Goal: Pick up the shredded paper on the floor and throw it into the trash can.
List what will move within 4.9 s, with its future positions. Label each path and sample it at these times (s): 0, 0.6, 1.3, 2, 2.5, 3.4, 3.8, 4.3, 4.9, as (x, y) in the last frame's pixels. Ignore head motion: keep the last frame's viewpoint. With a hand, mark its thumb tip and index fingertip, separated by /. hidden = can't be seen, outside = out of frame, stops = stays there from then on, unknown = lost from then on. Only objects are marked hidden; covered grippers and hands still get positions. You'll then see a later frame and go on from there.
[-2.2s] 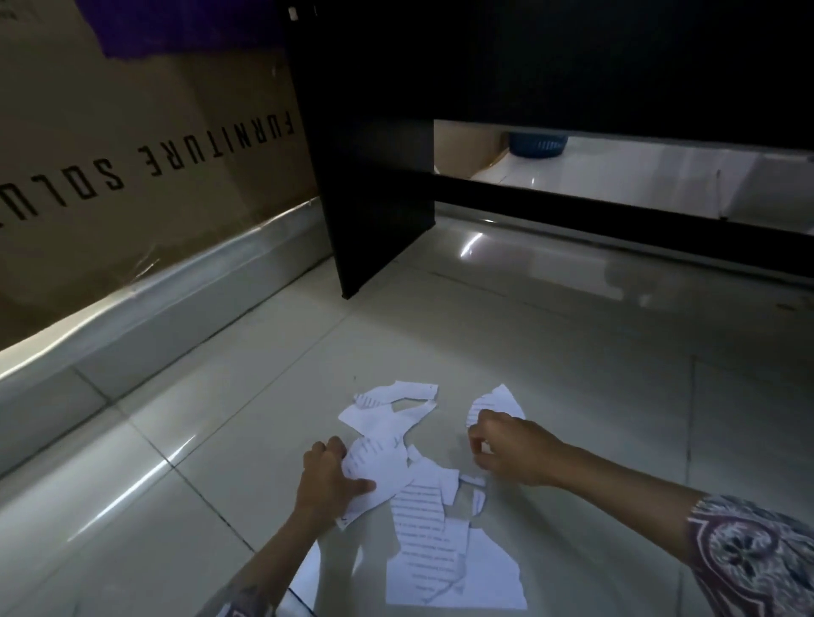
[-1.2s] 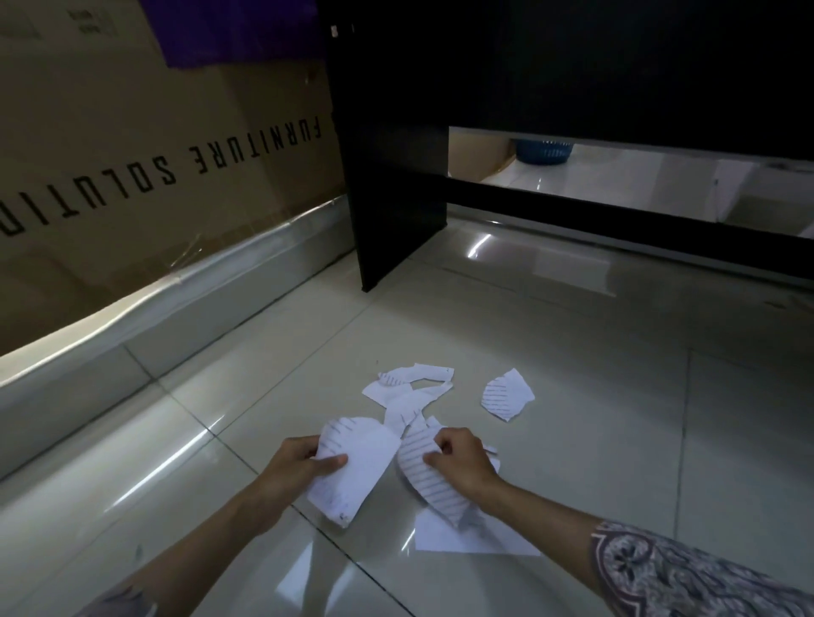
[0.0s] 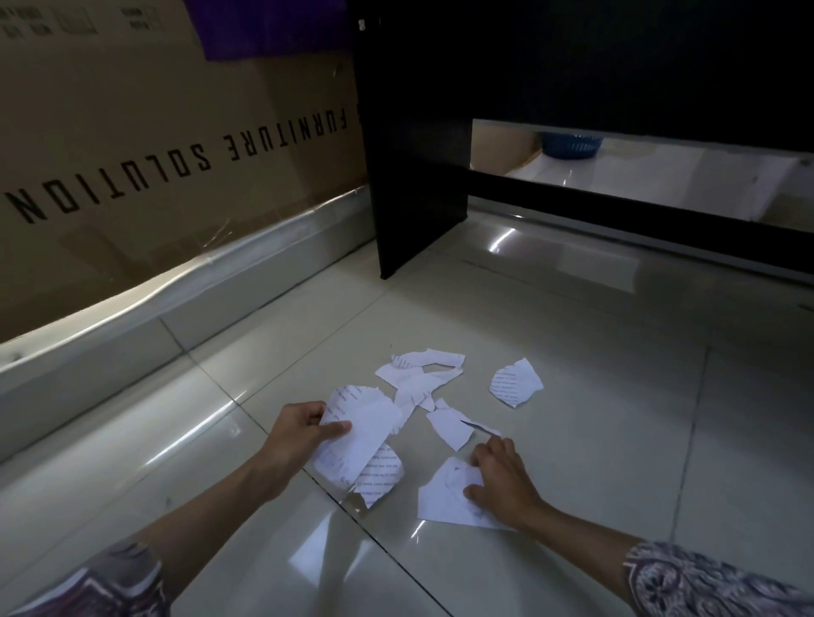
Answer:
torn white paper piece: (356, 433) (355, 437) (462, 382) outside outside hidden hidden hidden hidden
torn paper piece with printed lines: (378, 475) (378, 482) (478, 434) outside outside hidden hidden hidden hidden
large torn paper corner piece: (458, 499) (470, 508) (655, 399) outside hidden hidden hidden hidden hidden
left hand: (348, 423)/(343, 424) (348, 425)/(346, 431) (440, 371)/(442, 383) outside outside outside (719, 290)/(739, 286) (452, 353)/(458, 354) (414, 397)/(396, 386)
right hand: (463, 484)/(471, 459) (469, 496)/(485, 478) (647, 372)/(644, 376) outside unknown

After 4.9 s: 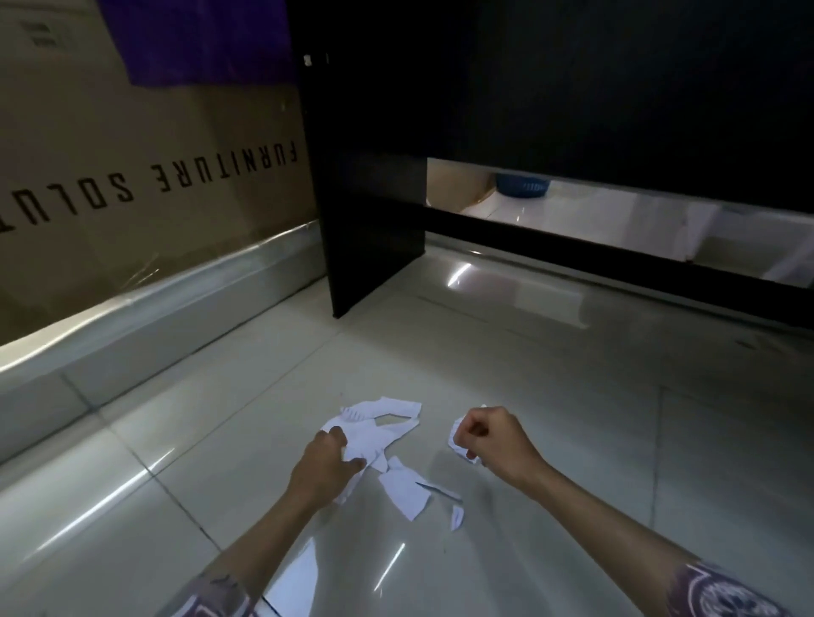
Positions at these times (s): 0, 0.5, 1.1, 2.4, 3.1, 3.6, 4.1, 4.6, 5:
jagged printed paper piece: (365, 444) (367, 442) (340, 434) (344, 444) (305, 455) (350, 438) (476, 388) outside outside
small rounded printed paper scrap: (460, 436) (473, 434) (474, 435) (387, 431) hidden hidden hidden hidden hidden
paper scrap with thin tail: (406, 490) (406, 490) (406, 490) (406, 490) (401, 483) (456, 426) (615, 399) outside outside
left hand: (363, 457)/(344, 445) (366, 458)/(352, 454) (332, 445)/(340, 449) (340, 450)/(338, 448) (302, 455)/(299, 455) (338, 434)/(351, 427) (456, 377)/(474, 373) outside outside
right hand: (463, 436)/(462, 445) (486, 453)/(484, 462) (475, 437)/(495, 411) (389, 444)/(388, 443) (404, 485)/(421, 487) (456, 421)/(445, 433) (620, 410)/(607, 421) outside outside

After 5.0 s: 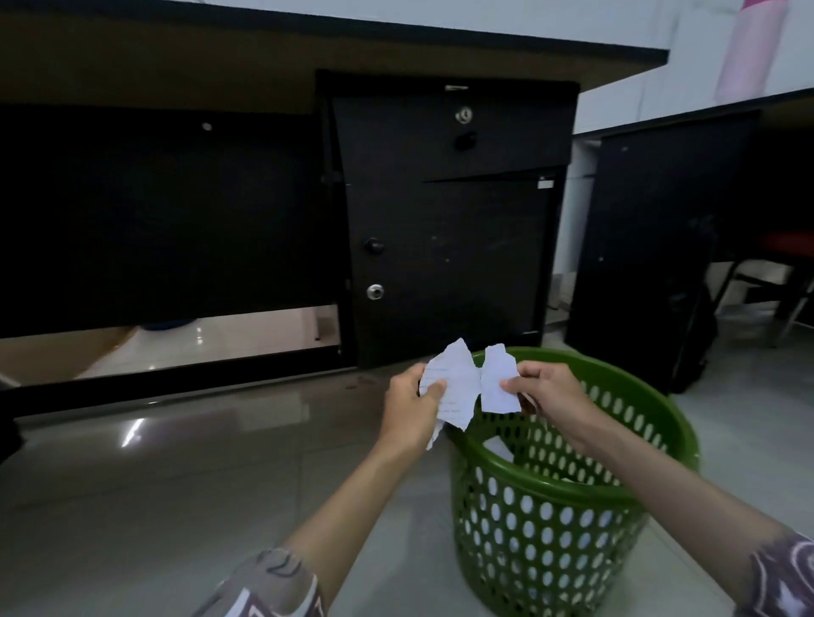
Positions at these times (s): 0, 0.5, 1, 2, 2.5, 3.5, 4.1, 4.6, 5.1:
jagged printed paper piece: (452, 384) (503, 412) hidden hidden hidden hidden hidden hidden hidden
paper scrap with thin tail: (499, 380) (561, 447) hidden hidden hidden hidden hidden hidden hidden
left hand: (438, 378)/(451, 377) (523, 390)/(509, 369) (461, 374)/(457, 363) outside outside outside outside outside outside
right hand: (501, 383)/(509, 399) (551, 400)/(549, 406) (490, 368)/(485, 369) (91, 572)/(89, 565) outside outside outside outside outside

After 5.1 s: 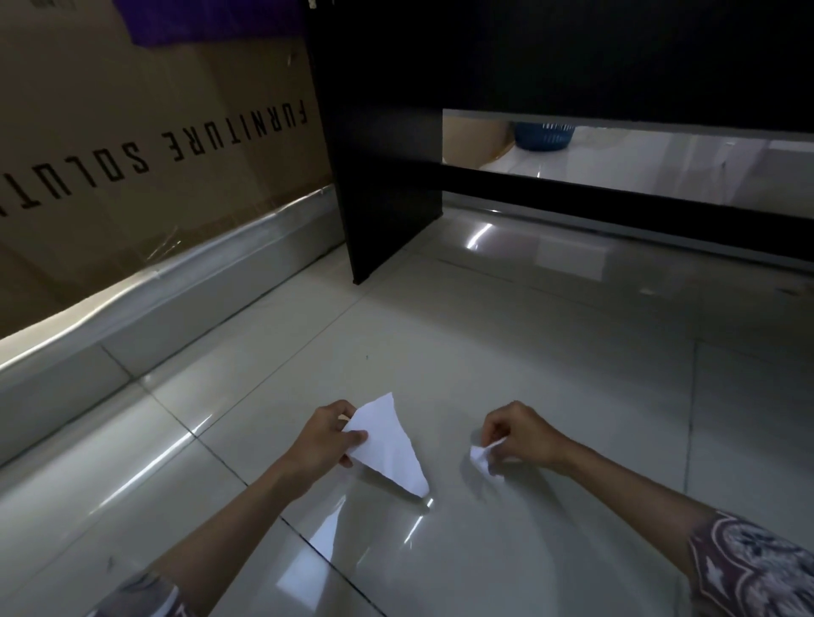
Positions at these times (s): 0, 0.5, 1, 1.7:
triangular white paper piece: (385, 444) (501, 431) outside hidden
torn white paper strip: (485, 459) (615, 414) outside hidden
tiny white paper scrap: (496, 478) (649, 448) hidden hidden
left hand: (364, 430)/(359, 429) (464, 409)/(465, 411) outside outside
right hand: (498, 462)/(489, 453) (608, 422)/(606, 410) outside unknown

